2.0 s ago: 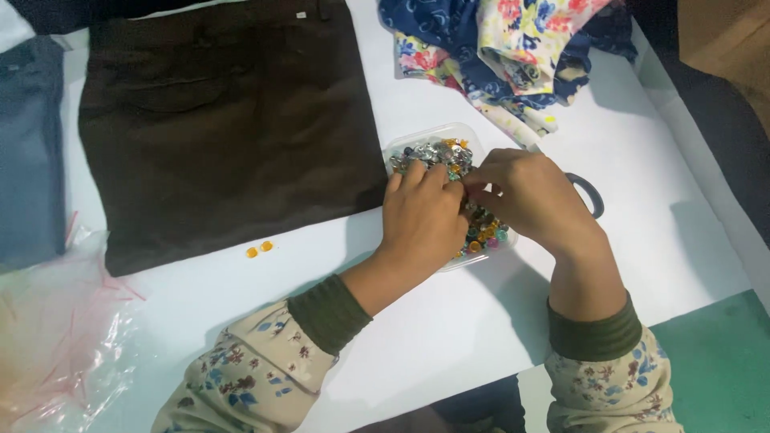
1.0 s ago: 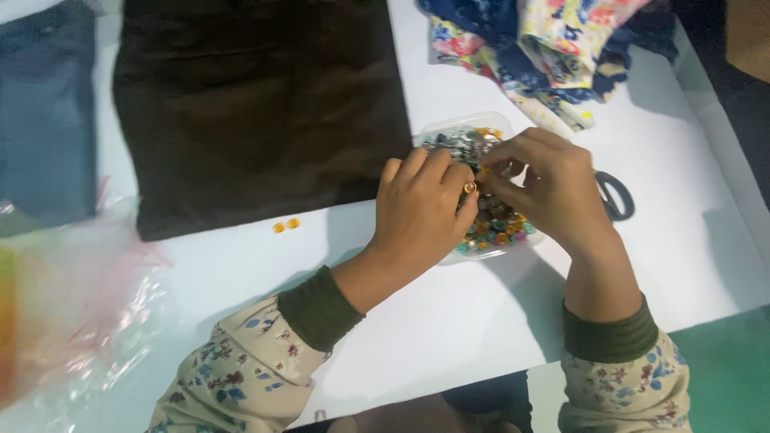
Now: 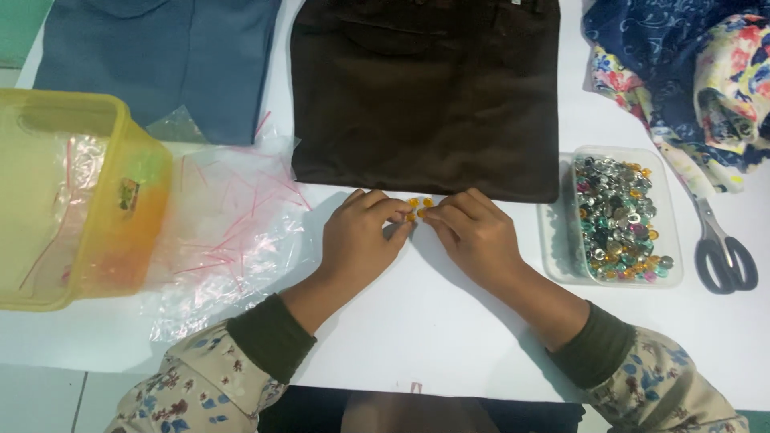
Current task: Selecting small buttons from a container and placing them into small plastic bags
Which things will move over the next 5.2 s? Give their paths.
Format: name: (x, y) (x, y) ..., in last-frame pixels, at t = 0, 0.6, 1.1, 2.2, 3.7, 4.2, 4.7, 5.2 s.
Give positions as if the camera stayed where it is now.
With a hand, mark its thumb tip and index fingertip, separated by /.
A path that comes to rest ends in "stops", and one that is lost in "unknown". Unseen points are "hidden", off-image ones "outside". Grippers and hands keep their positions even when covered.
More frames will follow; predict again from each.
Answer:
left hand: (404, 224)/(408, 212) (441, 234)/(446, 226) (606, 196)/(627, 186) (629, 175)/(643, 169) (397, 234)/(393, 209) (465, 220)/(474, 209) (597, 259)/(617, 257) (609, 261)/(606, 246)
right hand: (433, 212)/(430, 216) (476, 203)/(478, 205) (667, 173)/(670, 167) (639, 199)/(646, 181) (420, 218)/(419, 221) (627, 155)/(627, 150) (668, 260)/(657, 245) (645, 265)/(629, 256)

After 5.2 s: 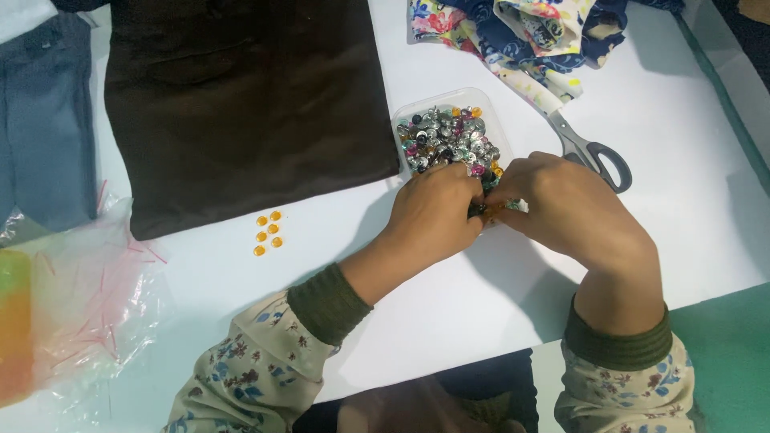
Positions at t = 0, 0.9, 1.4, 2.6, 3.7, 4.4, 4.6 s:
small clear zip bag: hidden hidden hidden (115, 275) (191, 264) (189, 239) (179, 243)
small orange button: hidden (461, 204) (247, 271) (261, 272) stops
small orange button: hidden hidden (311, 284) (265, 270) stops
left hand: (477, 218)/(474, 203) (457, 209)/(443, 209) (243, 279)/(235, 274) (139, 268)/(121, 255) (169, 256)/(179, 245) (177, 236)/(183, 236) (185, 238)/(182, 251)
right hand: (500, 215)/(488, 209) (477, 200)/(475, 188) (289, 294)/(297, 284) (255, 283)/(252, 273) (225, 248)/(202, 213) (202, 234)/(201, 230) (195, 233)/(172, 239)

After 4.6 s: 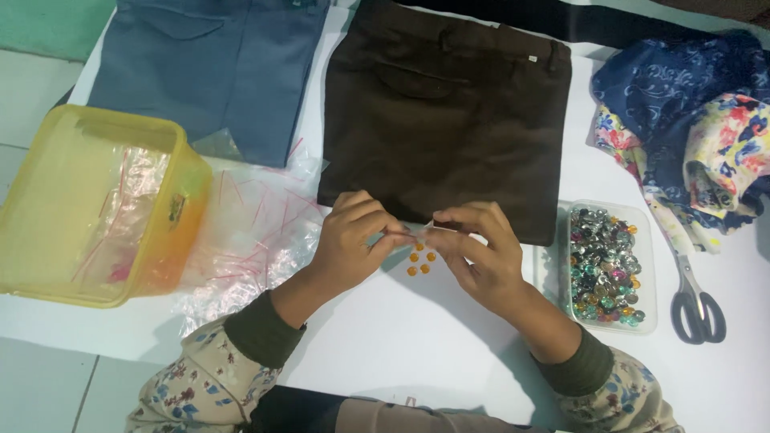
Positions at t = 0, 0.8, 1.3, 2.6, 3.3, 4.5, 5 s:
small clear zip bag: (413, 233) (399, 252) (395, 237) (398, 242) (393, 229) stops
left hand: (410, 229)/(402, 238) (410, 279)/(410, 221) (405, 268)/(399, 197) (415, 271)/(407, 203) (412, 255)/(399, 194) (410, 244)/(392, 188) (413, 247)/(394, 191)
right hand: (436, 234)/(426, 233) (416, 261)/(417, 254) (426, 276)/(424, 267) (437, 246)/(440, 244) (413, 274)/(410, 271) (413, 265)/(406, 260) (414, 260)/(409, 256)

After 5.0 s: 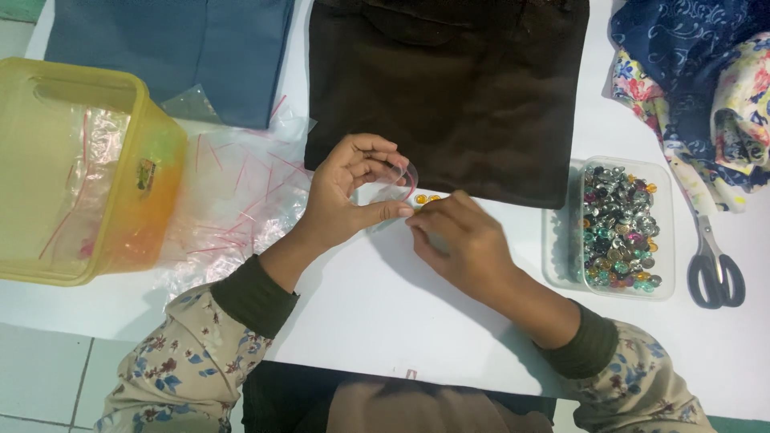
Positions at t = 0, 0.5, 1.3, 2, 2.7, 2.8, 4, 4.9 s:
small clear zip bag: (387, 188) (395, 209) (383, 179) (399, 213) (385, 190) (385, 189) (385, 185) (402, 205)
small orange button: (416, 214) (416, 214) (416, 214) hidden hidden hidden (431, 213) (440, 200)
left hand: (413, 211)/(391, 148) (427, 235)/(415, 170) (410, 202)/(382, 142) (436, 240)/(421, 176) (419, 208)/(392, 150) (420, 206)/(391, 148) (418, 205)/(388, 148) (434, 226)/(413, 160)
right hand: (414, 226)/(409, 222) (429, 212)/(425, 208) (436, 226)/(435, 224) (436, 211)/(431, 208) (420, 217)/(415, 217) (420, 217)/(419, 221) (439, 213)/(437, 206) (439, 203)/(442, 193)

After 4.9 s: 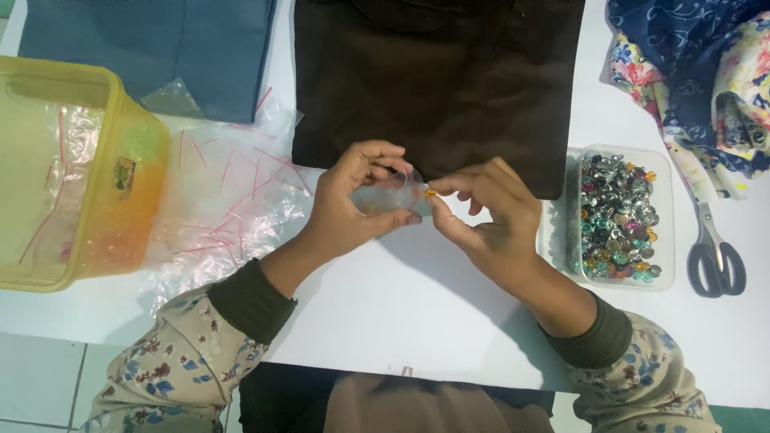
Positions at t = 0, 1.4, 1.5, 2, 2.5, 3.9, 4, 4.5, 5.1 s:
small clear zip bag: (391, 198) (393, 207) (393, 207) (380, 181) (380, 179) (407, 218) (405, 217) (403, 214) (392, 213)
left hand: (424, 219)/(401, 151) (429, 231)/(409, 158) (429, 230)/(410, 158) (410, 201)/(382, 138) (411, 200)/(382, 138) (414, 203)/(415, 207) (411, 193)/(421, 191) (400, 183)/(412, 190) (386, 177)/(394, 181)
right hand: (428, 195)/(431, 185) (427, 200)/(423, 185) (421, 202)/(420, 185) (421, 193)/(414, 190) (424, 188)/(420, 183) (415, 192)/(416, 181) (419, 191)/(431, 159) (422, 187)/(426, 187) (426, 180)/(422, 188)

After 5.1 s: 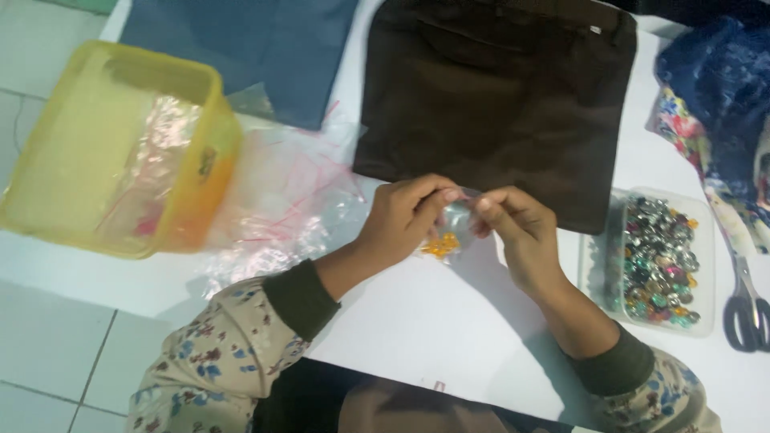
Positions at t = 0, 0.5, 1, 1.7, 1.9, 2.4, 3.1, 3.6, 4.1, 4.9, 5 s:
small clear zip bag: (448, 226) (333, 169) (135, 164) (156, 192) (169, 188) hidden hidden hidden hidden hidden hidden
left hand: (452, 191)/(457, 196) (288, 153)/(302, 148) (45, 156)/outside (153, 199)/(145, 193) (116, 174)/(111, 153) (347, 203)/(356, 194) (660, 266)/(674, 263) (671, 254)/(689, 254) (665, 248)/(685, 253) (664, 256)/(674, 251) (664, 254)/(672, 250)
right hand: (482, 200)/(477, 207) (345, 169)/(343, 171) (133, 146)/(120, 139) (194, 182)/(193, 174) (169, 157)/(176, 155) (373, 212)/(371, 200) (718, 248)/(714, 235) (678, 275)/(677, 257) (681, 271)/(678, 252) stops

